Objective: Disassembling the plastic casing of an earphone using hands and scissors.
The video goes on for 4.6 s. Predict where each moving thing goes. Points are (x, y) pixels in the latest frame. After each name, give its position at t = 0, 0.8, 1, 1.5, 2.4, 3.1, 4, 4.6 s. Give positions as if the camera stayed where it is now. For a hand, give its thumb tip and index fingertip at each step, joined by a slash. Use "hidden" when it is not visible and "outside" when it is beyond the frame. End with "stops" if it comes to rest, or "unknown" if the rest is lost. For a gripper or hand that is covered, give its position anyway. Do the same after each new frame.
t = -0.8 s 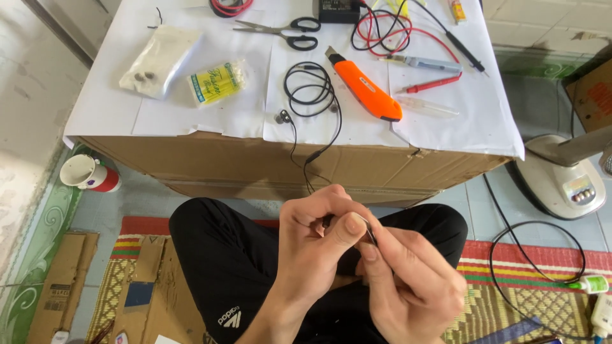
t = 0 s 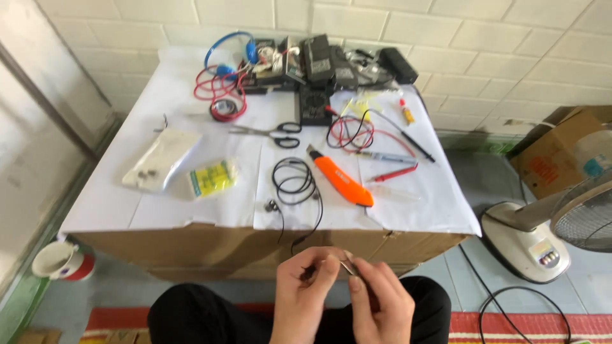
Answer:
black earbud: (308, 273) (278, 285) (290, 280) (329, 265) (342, 268) (360, 289) (370, 299) (369, 288)
small metal scissors-like tool: (349, 269) (363, 257) (366, 255) (374, 283) (396, 304) (401, 283) (407, 279) (403, 277)
left hand: (333, 262)/(343, 266) (268, 274)/(296, 270) (286, 262)/(304, 235) (322, 262)/(334, 254) (333, 262)/(348, 256) (351, 273)/(358, 265) (365, 281)/(371, 268) (363, 277)/(381, 276)
right hand: (354, 283)/(353, 265) (409, 172)/(402, 176) (369, 264)/(355, 253) (385, 281)/(367, 272) (382, 318)/(392, 291) (377, 297)/(369, 273) (384, 291)/(389, 299) (378, 280)/(386, 294)

